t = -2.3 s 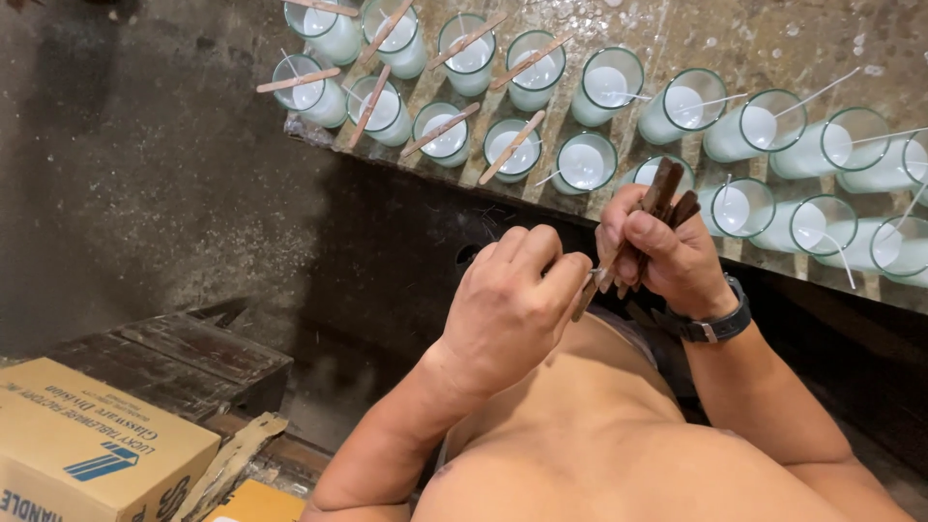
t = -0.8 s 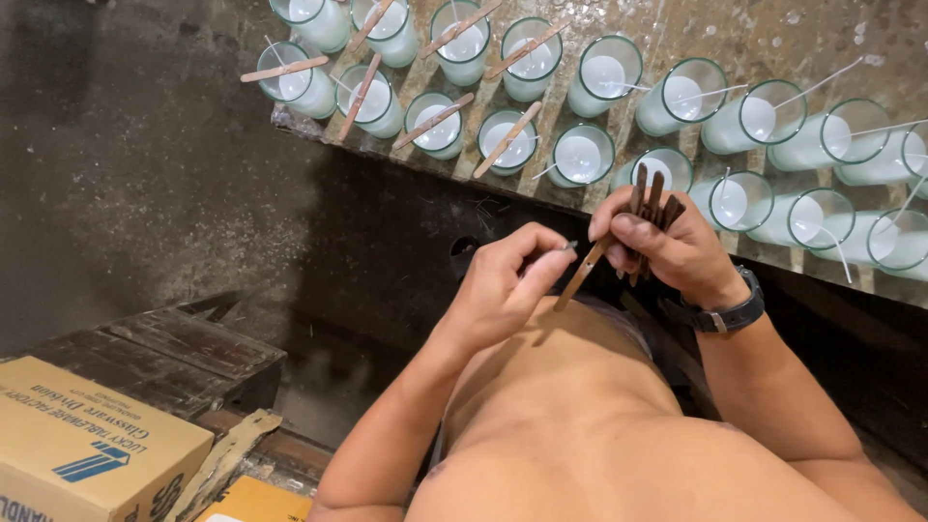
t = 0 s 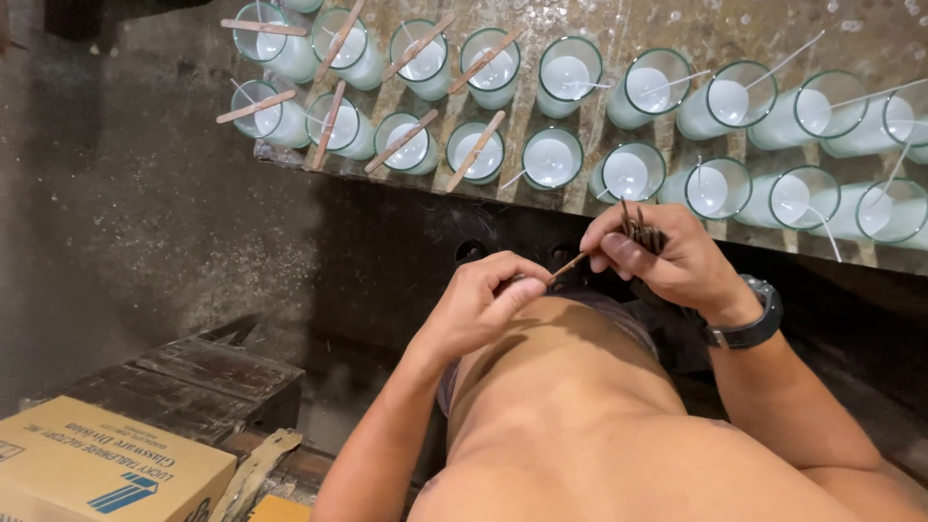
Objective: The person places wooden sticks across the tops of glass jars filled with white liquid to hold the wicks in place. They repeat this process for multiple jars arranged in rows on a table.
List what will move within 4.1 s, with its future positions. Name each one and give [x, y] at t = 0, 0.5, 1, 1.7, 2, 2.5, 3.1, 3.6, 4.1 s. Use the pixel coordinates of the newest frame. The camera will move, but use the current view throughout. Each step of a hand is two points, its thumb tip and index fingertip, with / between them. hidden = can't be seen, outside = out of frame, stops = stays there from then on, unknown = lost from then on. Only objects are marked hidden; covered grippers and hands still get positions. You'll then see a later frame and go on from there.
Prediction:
bundle of wooden sticks: [642, 238] [586, 207] [558, 209] [611, 234] [644, 173] [571, 133] [693, 150] [689, 181] [718, 218]
wooden stick: [568, 267] [492, 178] [504, 173] [544, 159] [559, 154] [552, 164] [565, 151] [555, 157] [555, 157]
wooden stick: hidden hidden hidden hidden hidden hidden hidden [629, 226] [645, 247]
left hand: [542, 285]/[548, 281] [484, 214]/[493, 216] [487, 208]/[494, 214] [520, 192]/[525, 202] [540, 187]/[528, 208] [539, 186]/[523, 211] [542, 200]/[542, 175] [615, 257]/[606, 242] [612, 273]/[614, 283]
right hand: [604, 235]/[585, 245] [566, 217]/[542, 183] [530, 211]/[514, 169] [583, 239]/[567, 192] [613, 182]/[605, 151] [565, 155]/[574, 137] [659, 103]/[653, 101] [725, 107]/[700, 126] [681, 226]/[668, 199]

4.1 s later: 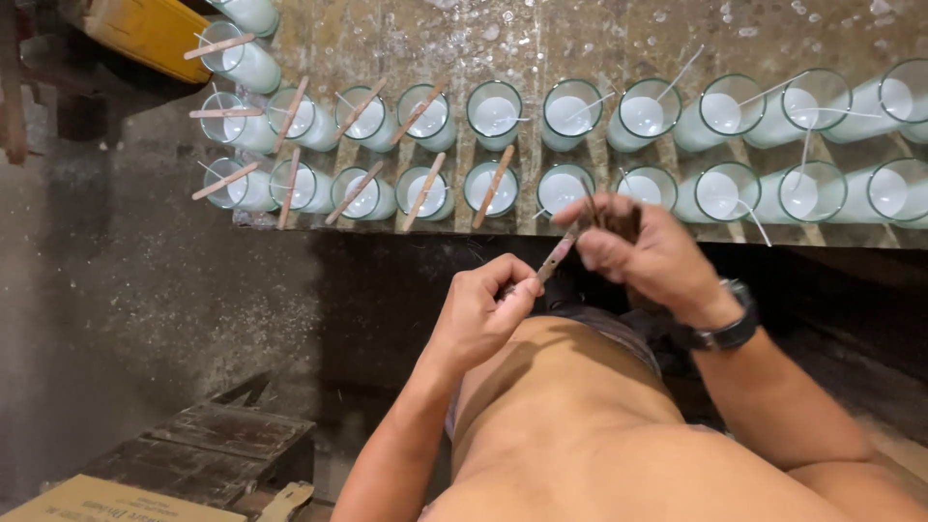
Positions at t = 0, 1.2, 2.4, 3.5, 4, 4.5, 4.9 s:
bundle of wooden sticks: [612, 220] [567, 110] [517, 88] [526, 89] [526, 85] [527, 85] [614, 63]
wooden stick: [557, 255] [503, 100] [486, 88] [486, 92] [486, 90] [487, 91] [494, 102]
left hand: [533, 283]/[538, 292] [482, 117]/[473, 131] [458, 96]/[458, 120] [466, 102]/[466, 124] [467, 102]/[470, 124] [469, 105]/[470, 128] [484, 111]/[475, 100]
right hand: [581, 232]/[569, 210] [561, 129]/[545, 124] [493, 100]/[481, 80] [505, 100]/[486, 79] [507, 101]/[488, 81] [511, 103]/[489, 81] [585, 69]/[568, 36]

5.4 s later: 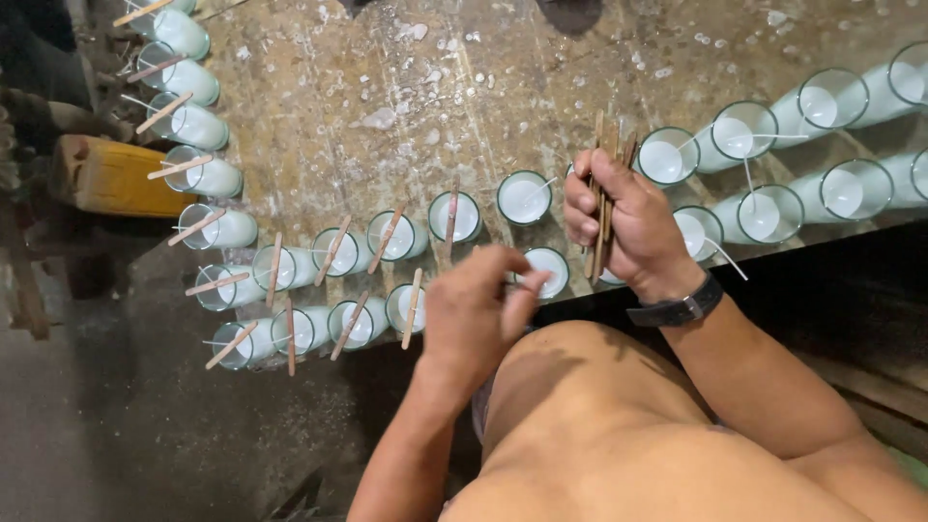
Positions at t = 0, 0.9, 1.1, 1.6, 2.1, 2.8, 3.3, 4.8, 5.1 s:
bundle of wooden sticks: [605, 200] [642, 212] [642, 222] [632, 246] [574, 387] outside [540, 506] [583, 412] [591, 455]
wooden stick: hidden [596, 265] [598, 263] [577, 273] [519, 418] outside [472, 512] [534, 460] [535, 485]
left hand: [546, 274]/[528, 264] [573, 281]/[566, 276] [580, 278]/[577, 282] [565, 287]/[557, 269] [521, 425]/[480, 410] outside/[427, 489] [492, 488]/[508, 491] [506, 468]/[510, 458] [514, 481]/[527, 469]
right hand: [599, 155]/[580, 170] [609, 225]/[590, 229] [608, 235]/[596, 238] [595, 259]/[579, 257] [543, 396]/[547, 403] outside [524, 506]/[505, 481] [563, 432]/[551, 424] [574, 451]/[546, 451]

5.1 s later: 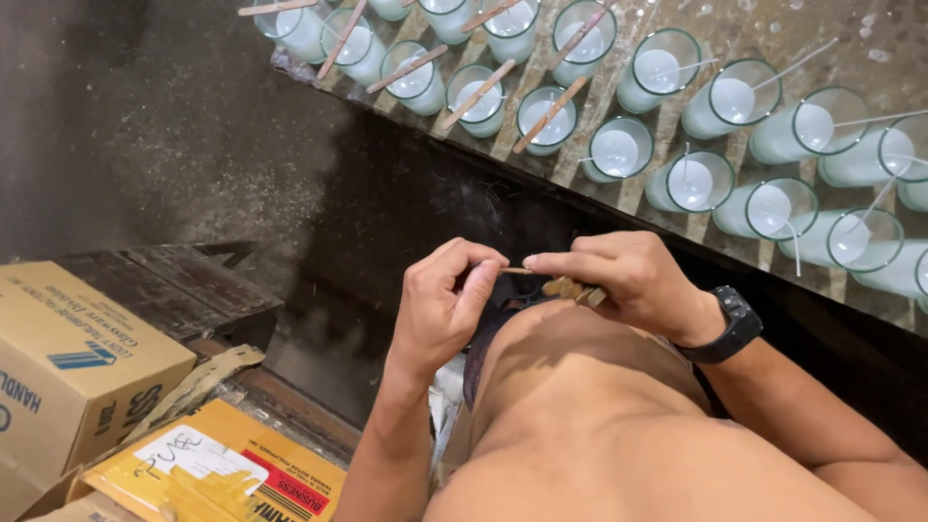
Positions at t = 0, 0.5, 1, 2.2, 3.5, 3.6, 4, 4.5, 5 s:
bundle of wooden sticks: [576, 291] [661, 259] [713, 230] [718, 216] [692, 211] [685, 211] [776, 172] [677, 207] [650, 238]
wooden stick: [516, 270] [565, 258] [573, 165] [593, 157] [630, 149] stops
wooden stick: hidden hidden hidden hidden [660, 226] [658, 223] [647, 254] [604, 255] [597, 253]
left hand: [495, 258]/[509, 263] [527, 267]/[530, 263] [554, 203]/[557, 198] [575, 188]/[576, 180] [670, 260]/[646, 249] [653, 262]/[634, 260] [605, 297]/[598, 302] [559, 255]/[563, 238] [585, 269]/[581, 269]
right hand: [562, 279]/[534, 264] [622, 254]/[607, 252] [671, 220]/[658, 217] [679, 209]/[664, 206] [695, 180]/[677, 160] [686, 181]/[673, 165] [772, 140]/[754, 131] [631, 215]/[624, 219] [613, 227]/[609, 238]

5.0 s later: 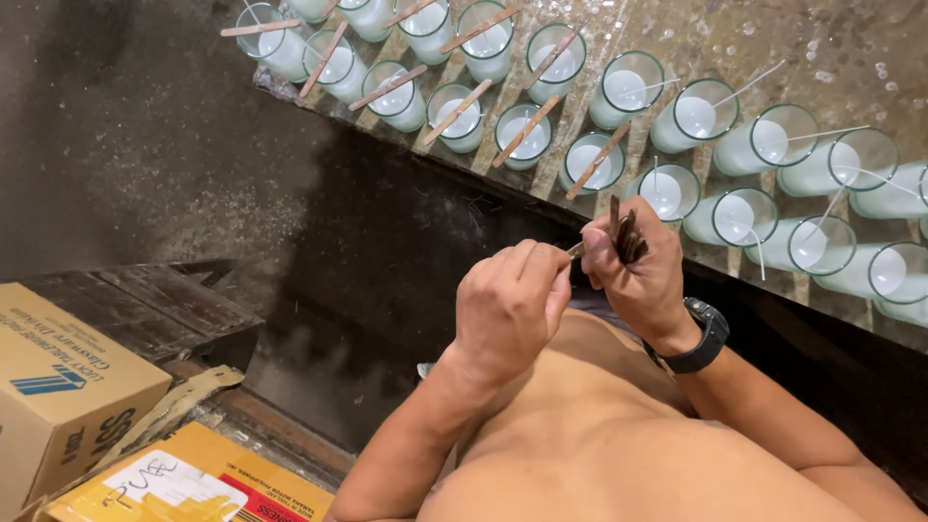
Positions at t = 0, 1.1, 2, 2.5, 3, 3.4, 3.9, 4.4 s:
bundle of wooden sticks: [625, 236] [592, 239] [577, 183] [713, 223] [924, 215] outside outside outside
wooden stick: [576, 251] [531, 198] [500, 221] [626, 252] [731, 80] [730, 55] [733, 58] [703, 60]
left hand: [565, 266]/[561, 267] [534, 206]/[547, 221] [460, 258]/[471, 247] [595, 267]/[597, 273] [702, 118]/[664, 138] [705, 85]/[676, 106] [707, 83]/[681, 102] [685, 79]/[661, 104]
right hand: [589, 226]/[587, 238] [558, 218]/[560, 215] [546, 179]/[534, 202] [660, 218]/[636, 228] [888, 207]/[839, 190] outside/[894, 166] [914, 170]/[873, 160] [910, 165]/[868, 156]

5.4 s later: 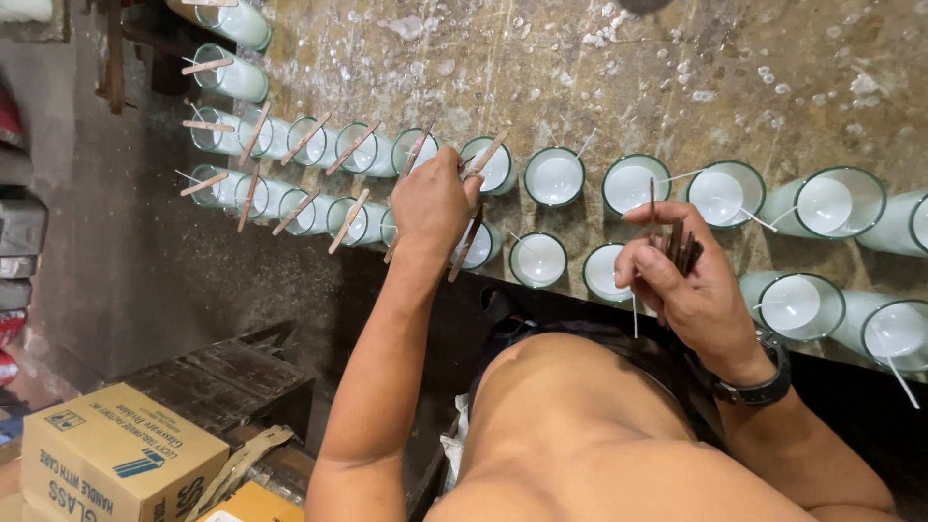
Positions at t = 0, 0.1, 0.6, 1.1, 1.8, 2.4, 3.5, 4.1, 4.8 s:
bundle of wooden sticks: [671, 249] [660, 250] [654, 250] [604, 254] [740, 234] [720, 247] [689, 246] [633, 183] [596, 192]
wooden stick: [484, 158] [485, 156] [471, 175] stops
wooden stick: [652, 210] [639, 215] [595, 215] [543, 227] [582, 160] [603, 117] [598, 116] [582, 137] [558, 144]
left hand: [477, 181]/[456, 175] [479, 177]/[461, 170] [481, 209]/[481, 206] [531, 273]/[534, 257] [555, 194]/[536, 215] [575, 147]/[562, 166] [573, 144]/[562, 162] [558, 167]/[545, 183] [537, 182]/[532, 198]
right hand: [641, 245]/[626, 219] [637, 243]/[617, 221] [609, 247]/[603, 216] [566, 259]/[556, 230] [691, 207]/[684, 172] [679, 233]/[663, 213] [653, 233]/[637, 216] [607, 189]/[598, 146] [562, 191]/[546, 157]

